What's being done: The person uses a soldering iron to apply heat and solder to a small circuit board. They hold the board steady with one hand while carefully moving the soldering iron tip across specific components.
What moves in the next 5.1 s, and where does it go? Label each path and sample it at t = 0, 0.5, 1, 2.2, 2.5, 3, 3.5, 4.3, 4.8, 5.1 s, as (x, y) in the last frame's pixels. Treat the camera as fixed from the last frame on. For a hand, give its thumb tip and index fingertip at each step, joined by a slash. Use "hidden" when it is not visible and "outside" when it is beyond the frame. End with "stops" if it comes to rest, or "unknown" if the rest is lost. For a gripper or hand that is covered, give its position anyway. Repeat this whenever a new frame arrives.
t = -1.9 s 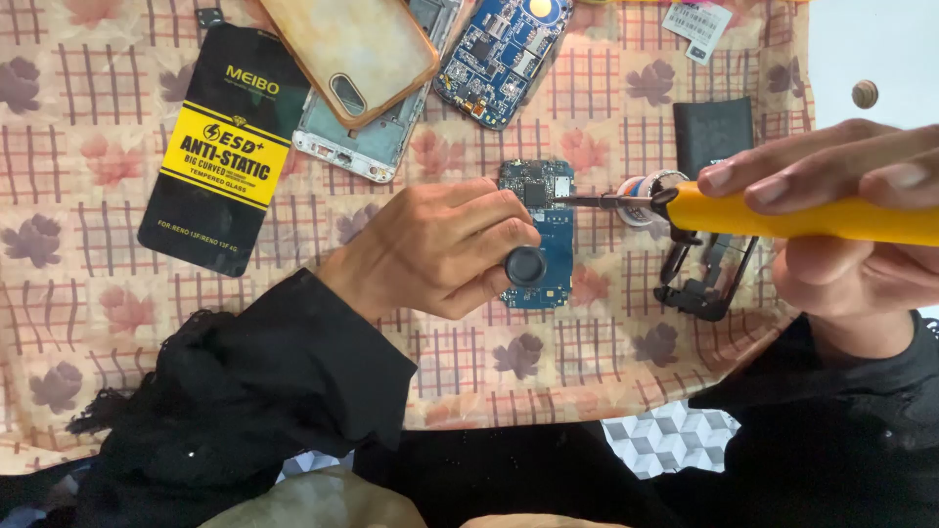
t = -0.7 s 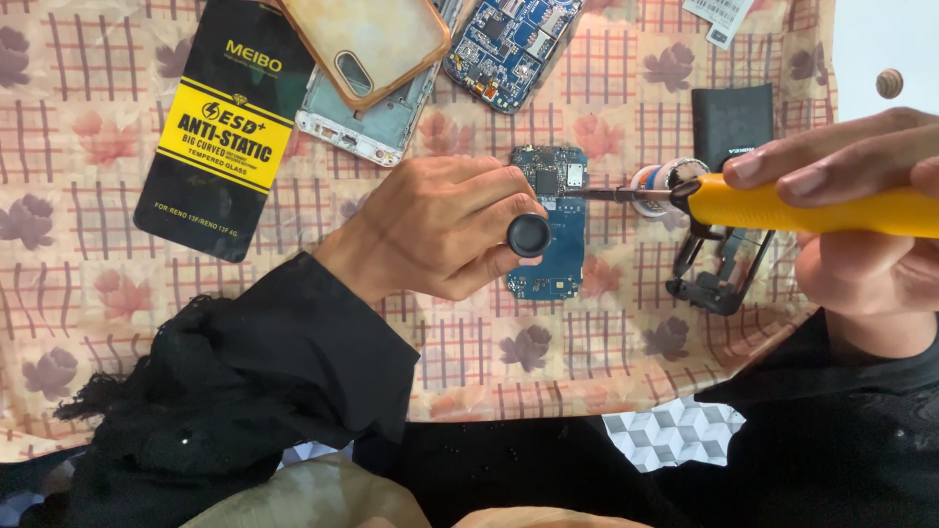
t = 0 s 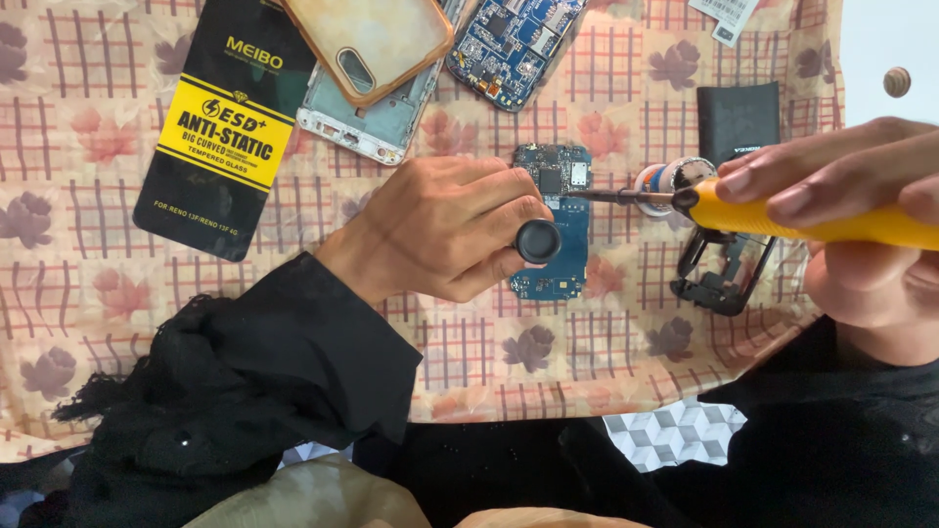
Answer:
yellow soldering iron: (751, 210) (742, 224) (759, 208) (907, 201) (909, 202) (871, 190) (869, 205) (804, 214) (772, 217) (766, 218)
right hand: (862, 273)/(845, 208) (840, 306)/(863, 235) (855, 260)/(894, 200) (931, 228)/(920, 184) (928, 224)/(917, 183) (901, 212)/(889, 182) (894, 210)/(881, 185) (881, 216)/(862, 206) (865, 279)/(796, 215) (863, 269)/(804, 213)

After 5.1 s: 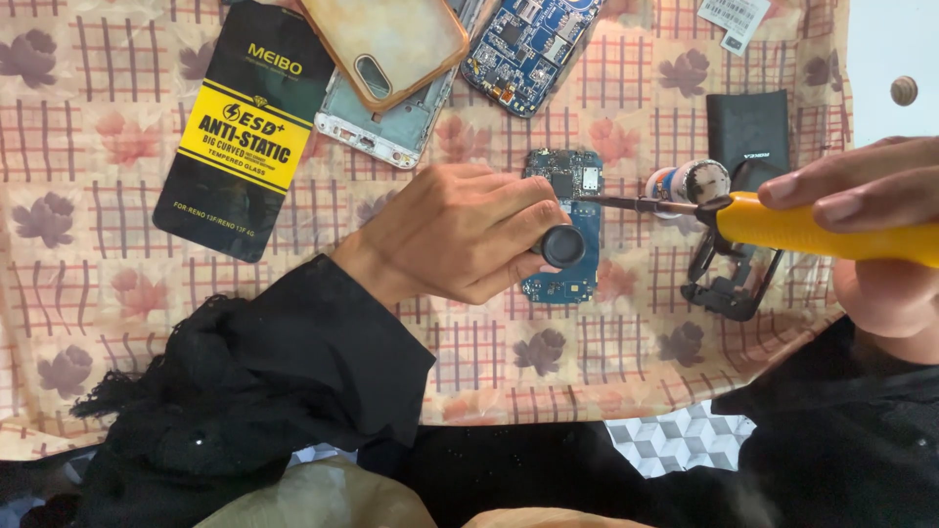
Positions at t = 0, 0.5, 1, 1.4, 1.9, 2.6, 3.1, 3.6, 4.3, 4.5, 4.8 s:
yellow soldering iron: (775, 224) (770, 226) (762, 228) (757, 233) (758, 236) (756, 238) (760, 238) (763, 237) stops
screwdriver with round black cap: (563, 246) (562, 246) (543, 239) (543, 247) (537, 249) (534, 252) (535, 254) stops
left hand: (547, 268)/(547, 218) (544, 268)/(549, 213) (553, 252)/(552, 216) (542, 247)/(553, 218) (546, 248)/(554, 223) (541, 244)/(550, 225) (540, 242)/(548, 224) (545, 247)/(551, 225) stops
right hand: (873, 275)/(812, 219) (873, 282)/(807, 218) (877, 297)/(877, 243) (869, 290)/(876, 249) (842, 299)/(866, 254) (845, 311)/(864, 261) (852, 309)/(872, 262) (853, 314)/(878, 256) (864, 301)/(882, 239) (874, 304)/(891, 239) (882, 294)/(885, 252)

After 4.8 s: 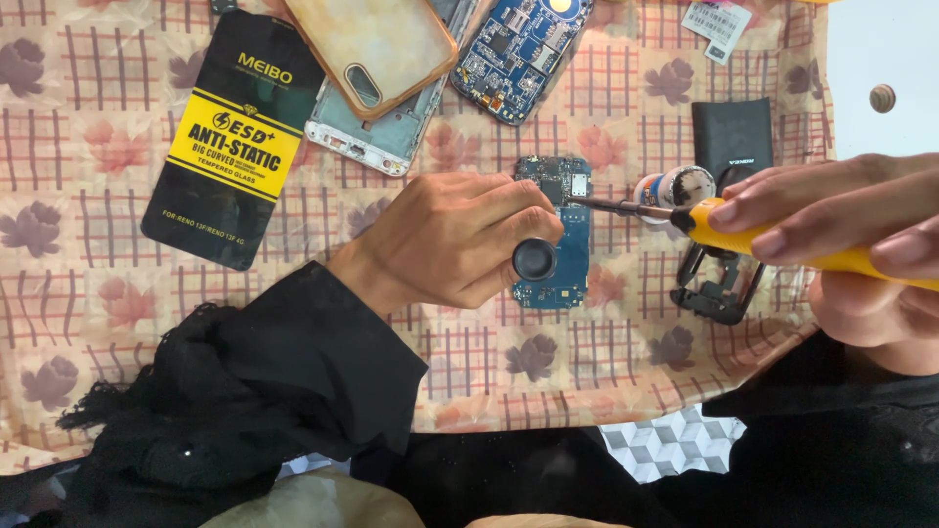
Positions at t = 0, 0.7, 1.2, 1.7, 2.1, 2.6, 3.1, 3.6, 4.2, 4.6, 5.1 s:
yellow soldering iron: (750, 235) (750, 234) (764, 222) (753, 230) (752, 229) (752, 228) (754, 224) (761, 218) stops
right hand: (866, 296)/(867, 255) (818, 299)/(852, 230) (867, 297)/(900, 230) (832, 296)/(876, 223) (833, 297)/(872, 223) (836, 297)/(870, 227) (848, 297)/(885, 219) (865, 296)/(830, 233) (857, 269)/(789, 213) (848, 285)/(781, 218) (855, 263)/(794, 201)

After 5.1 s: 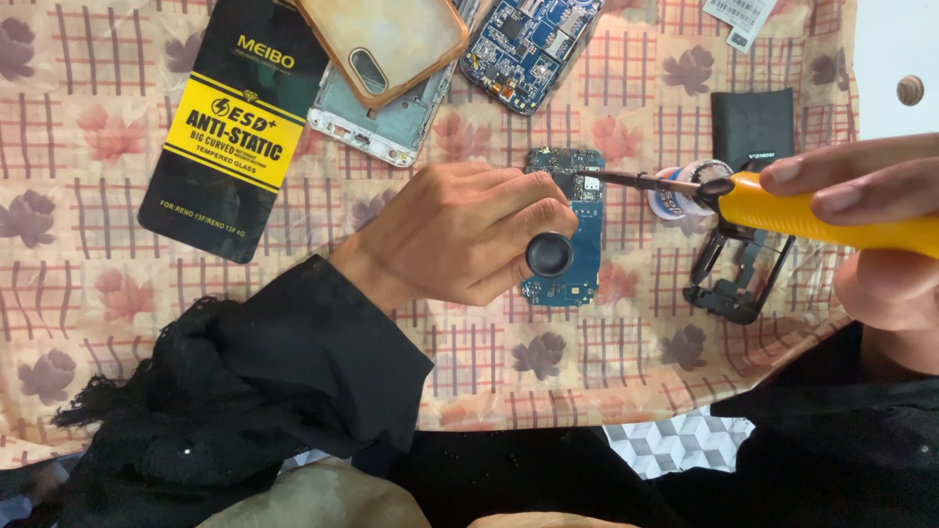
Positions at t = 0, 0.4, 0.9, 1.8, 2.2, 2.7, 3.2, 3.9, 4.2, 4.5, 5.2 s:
yellow soldering iron: (776, 210) (781, 205) (791, 196) (782, 209) (781, 209) (773, 209) (782, 209) (795, 208) (786, 212) (780, 211) (776, 211)
right hand: (879, 264)/(815, 198) (868, 226)/(825, 193) (887, 203)/(843, 179) (874, 249)/(826, 198) (840, 245)/(808, 197) (863, 268)/(820, 202) (830, 222)/(812, 215) (859, 245)/(844, 205) (873, 250)/(837, 208) (861, 270)/(817, 211) (843, 271)/(814, 215)

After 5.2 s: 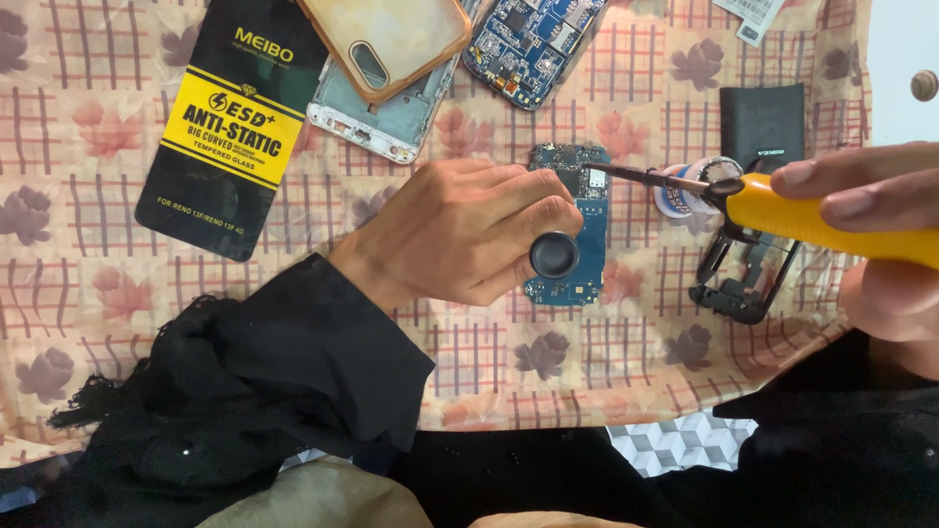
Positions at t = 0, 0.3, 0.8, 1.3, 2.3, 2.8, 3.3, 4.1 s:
yellow soldering iron: (785, 210) (780, 212) (780, 214) (781, 215) (784, 193) (807, 188) (803, 192) (800, 200)
right hand: (853, 271)/(823, 214) (863, 273)/(826, 212) (868, 283)/(824, 216) (821, 282)/(829, 279) (892, 205)/(848, 167) (894, 181)/(867, 169) (886, 201)/(854, 173) (867, 209)/(849, 190)

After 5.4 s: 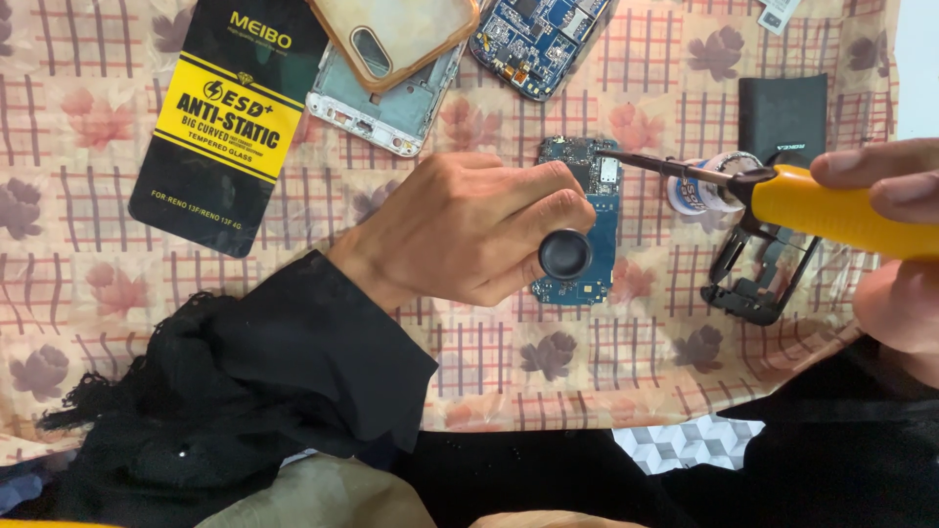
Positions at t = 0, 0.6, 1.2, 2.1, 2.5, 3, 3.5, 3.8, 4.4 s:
right hand: (872, 255)/(869, 202) (884, 204)/(873, 191) (855, 224)/(857, 229) (887, 247)/(864, 193) (877, 255)/(847, 201) (835, 251)/(850, 204) (872, 264)/(854, 204) (858, 271)/(845, 205) (844, 255)/(851, 218)

